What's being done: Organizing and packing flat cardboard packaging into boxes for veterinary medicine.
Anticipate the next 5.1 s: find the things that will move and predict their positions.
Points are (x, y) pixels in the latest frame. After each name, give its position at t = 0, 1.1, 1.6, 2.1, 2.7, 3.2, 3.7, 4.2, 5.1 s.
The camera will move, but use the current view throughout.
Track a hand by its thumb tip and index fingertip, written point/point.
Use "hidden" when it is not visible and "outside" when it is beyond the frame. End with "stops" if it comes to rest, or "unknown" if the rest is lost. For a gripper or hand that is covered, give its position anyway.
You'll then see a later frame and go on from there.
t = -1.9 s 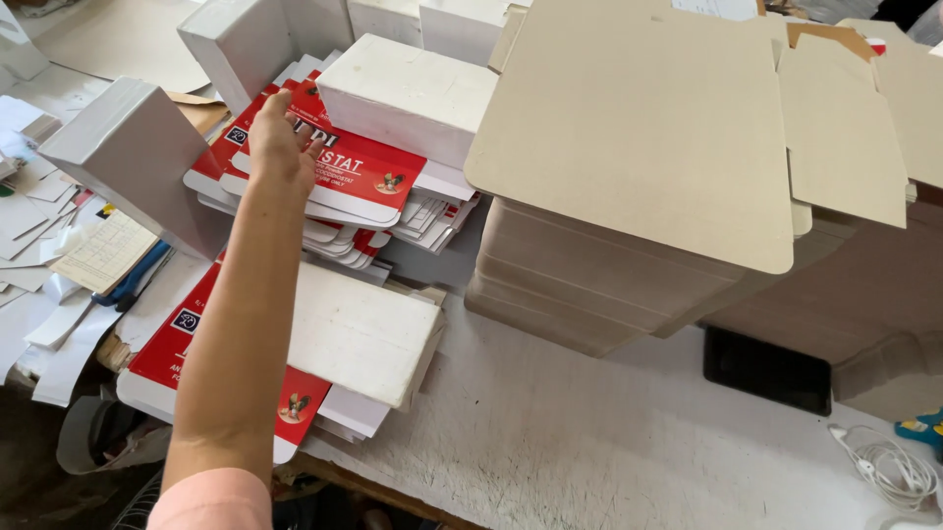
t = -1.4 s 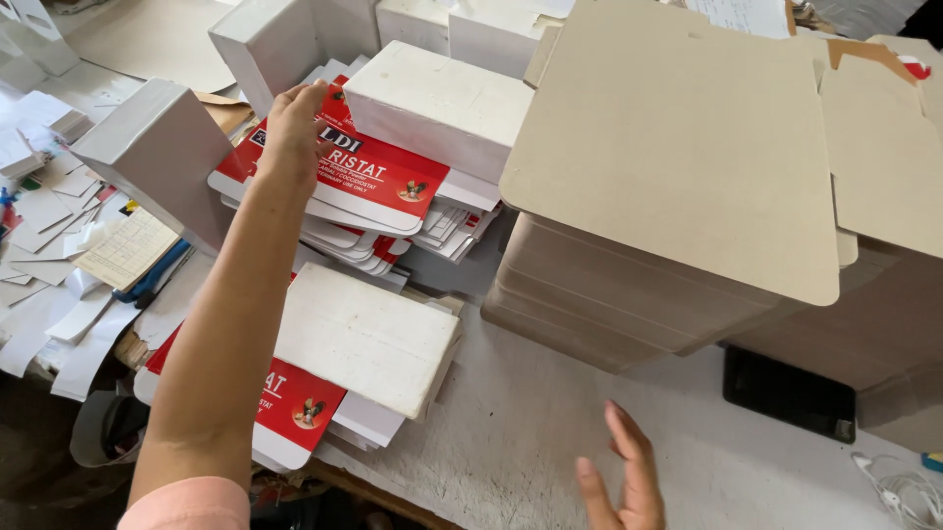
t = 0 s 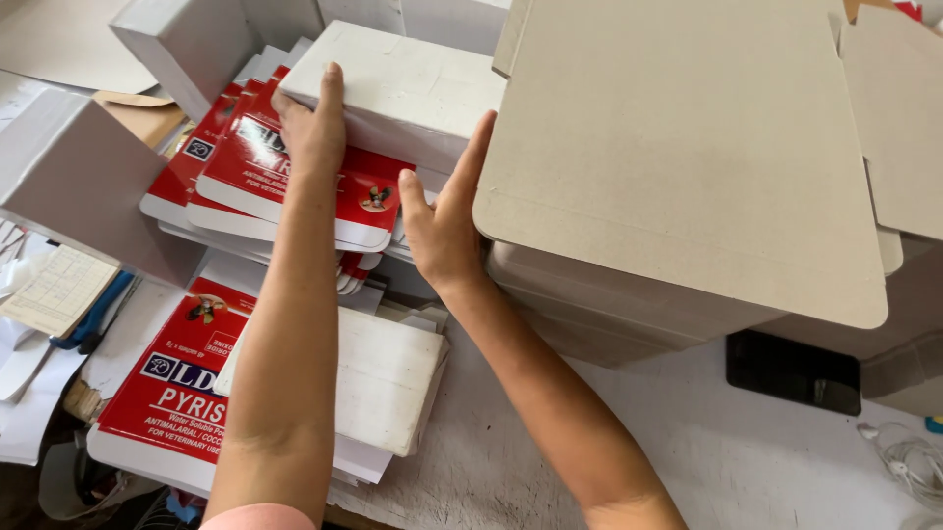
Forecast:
white wrapped rectangular block: (401, 91) (381, 97) (309, 106) (264, 340) (313, 351) stops
bundle of flat red Pyristat cartons: (287, 174) (287, 174) (287, 174) (287, 174) (287, 174) (287, 174) (282, 173) (319, 146) (318, 194)
left hand: (335, 71)/(278, 86) (301, 77)/(287, 83) (173, 75)/(147, 79) (124, 345)/(89, 323) (146, 290)/(169, 287) (245, 263)/(264, 264) (190, 183)/(220, 202) (228, 162)/(254, 177) (586, 422)/(520, 338)
right hand: (407, 172)/(490, 111) (435, 146)/(488, 131) (394, 201)/(416, 155) (356, 493)/(428, 361) (472, 426)/(494, 360) (535, 430)/(528, 399) (416, 296)/(413, 248) (622, 419)/(611, 383) (868, 389)/(931, 409)

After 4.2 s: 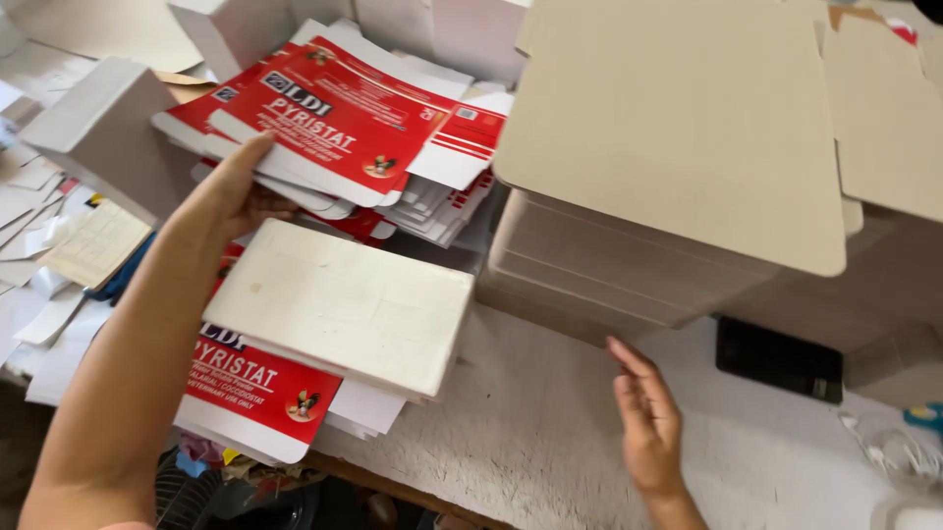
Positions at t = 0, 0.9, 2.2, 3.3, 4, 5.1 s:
bundle of flat red Pyristat cartons: (351, 118) (347, 164) (347, 164) (347, 164) (347, 164) (346, 156)
tall stack of beige cardboard blanks: (663, 177) (663, 177) (597, 199) (621, 186) (655, 206) (655, 206)
wide stack of brown cardboard blanks: (884, 280) (884, 280) (935, 267) (897, 244) (858, 271) (858, 271)
left hand: (264, 134)/(285, 151) (589, 375)/(529, 302) (510, 284)/(499, 261) (519, 268)/(502, 249) (253, 160)/(226, 129) (268, 67)/(268, 99)
right hand: (622, 380)/(614, 349) (865, 377)/(927, 398) outside outside (450, 282)/(500, 208) (445, 193)/(506, 153)

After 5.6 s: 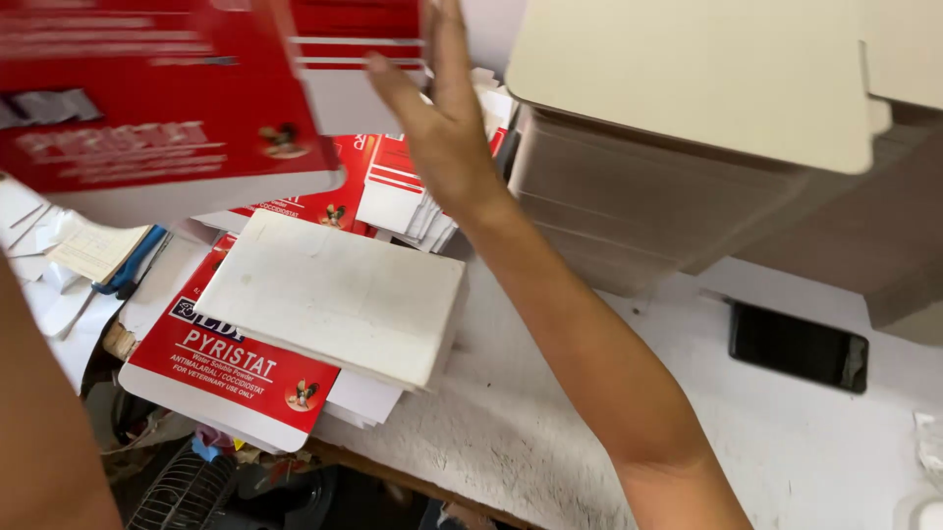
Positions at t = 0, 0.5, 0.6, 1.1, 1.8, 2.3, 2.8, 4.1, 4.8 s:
bundle of flat red Pyristat cartons: (184, 66) (367, 354) (431, 307) (766, 488) outside (642, 499) (573, 460) stops
black smartphone: (797, 347) (797, 347) (797, 347) (797, 347) (797, 347) (797, 347) (806, 321) (837, 309) outside
right hand: (378, 73)/outside (573, 395)/(586, 221) (698, 393)/(727, 304) outside outside/(842, 507) outside/(833, 488) (769, 348)/(818, 304) (771, 286)/(824, 258) (849, 399)/(920, 373)

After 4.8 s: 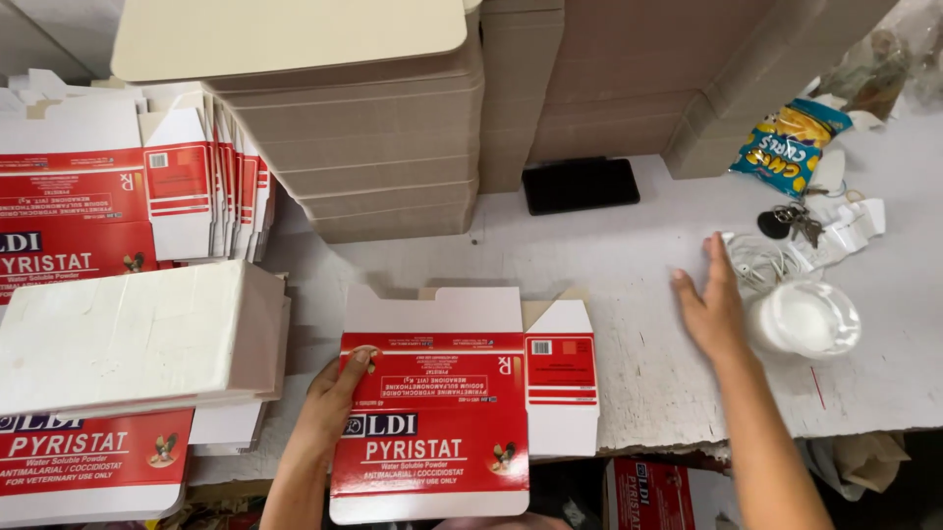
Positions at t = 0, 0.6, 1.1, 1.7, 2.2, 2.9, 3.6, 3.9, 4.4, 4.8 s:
bundle of flat red Pyristat cartons: (454, 408) (605, 325) (626, 265) (643, 254) (638, 248) (569, 360) (510, 387) (568, 349) (617, 295) (634, 261)
black smartphone: (581, 185) (581, 185) (581, 185) (581, 185) (581, 185) (581, 185) (652, 244) (779, 250) (824, 247) (824, 247)
clear plastic cup of white glue: (803, 319) (900, 341) stops
coiled white earphones: (757, 262) (868, 278) stops
crumpled white paper strip: (843, 236) (892, 232) stops
left hand: (366, 352)/(379, 356) (525, 270)/(529, 275) (561, 199)/(563, 213) (580, 194)/(539, 208) (546, 244)/(517, 218) (488, 335)/(475, 317) (426, 360)/(420, 345) (489, 315)/(483, 301) (545, 255)/(536, 247) (561, 218)/(550, 211)
right hand: (669, 272)/(714, 232) (763, 297)/(798, 273) (774, 257)/(824, 237) (762, 270)/(828, 260) (796, 264)/(872, 235) (712, 249)/(768, 203) (635, 279)/(706, 213) (739, 272)/(843, 242) (789, 276)/(847, 269) (746, 301)/(807, 284)

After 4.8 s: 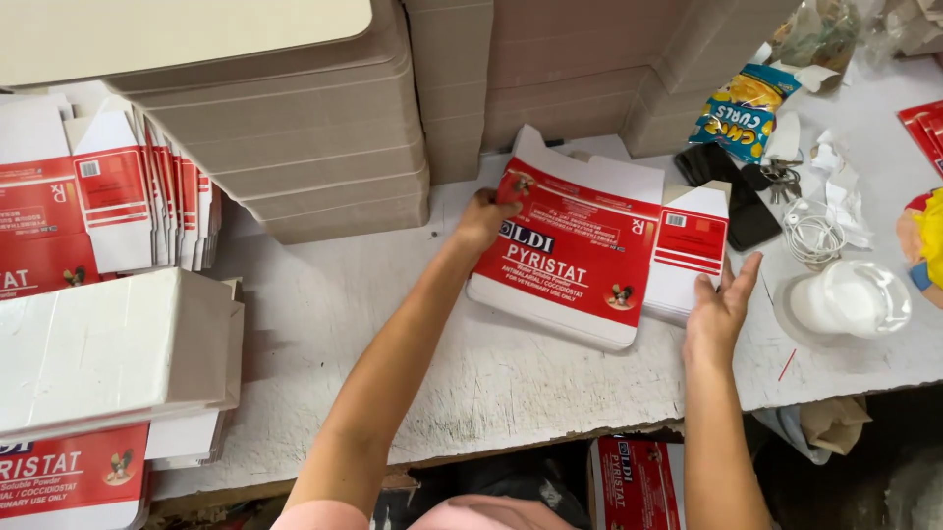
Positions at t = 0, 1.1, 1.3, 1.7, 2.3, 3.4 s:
bundle of flat red Pyristat cartons: (592, 243) (628, 242) (627, 240) (599, 244) stops
bundle of flat red Pyristat cartons: (44, 206) (44, 206) (44, 206) (44, 206) (44, 206) (74, 190)
left hand: (517, 203)/(508, 198) (566, 213)/(539, 195) (561, 205)/(535, 192) (478, 292)/(465, 246) outside outside
right hand: (701, 276)/(759, 255) (737, 260)/(784, 246) (739, 260)/(783, 245) (681, 257)/(738, 223) (236, 254)/(231, 210) (120, 173)/(147, 131)

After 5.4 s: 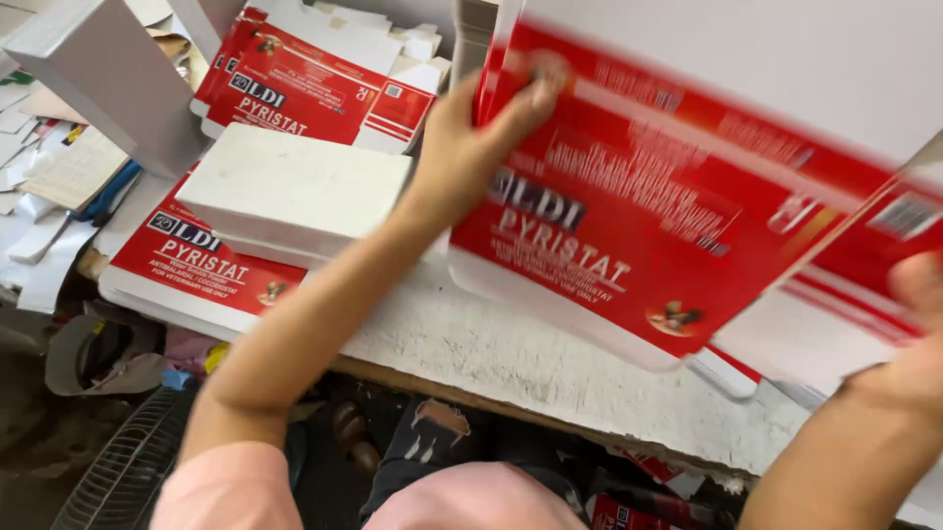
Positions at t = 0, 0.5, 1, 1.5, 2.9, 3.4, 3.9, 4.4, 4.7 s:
bundle of flat red Pyristat cartons: (693, 206) (632, 313) (640, 342) (632, 327) (748, 295) stops
bundle of flat red Pyristat cartons: (317, 88) (317, 88) (317, 88) (317, 88) (317, 88) (317, 88) (317, 88) (299, 102) (298, 101)
left hand: (534, 108)/(533, 95) (493, 332)/(470, 259) (466, 336)/(445, 275) (526, 304)/(514, 272) (671, 324)/(657, 239) (514, 262)/(501, 182) (190, 60)/(180, 52) (244, 109)/(207, 70) (247, 104)/(208, 68)

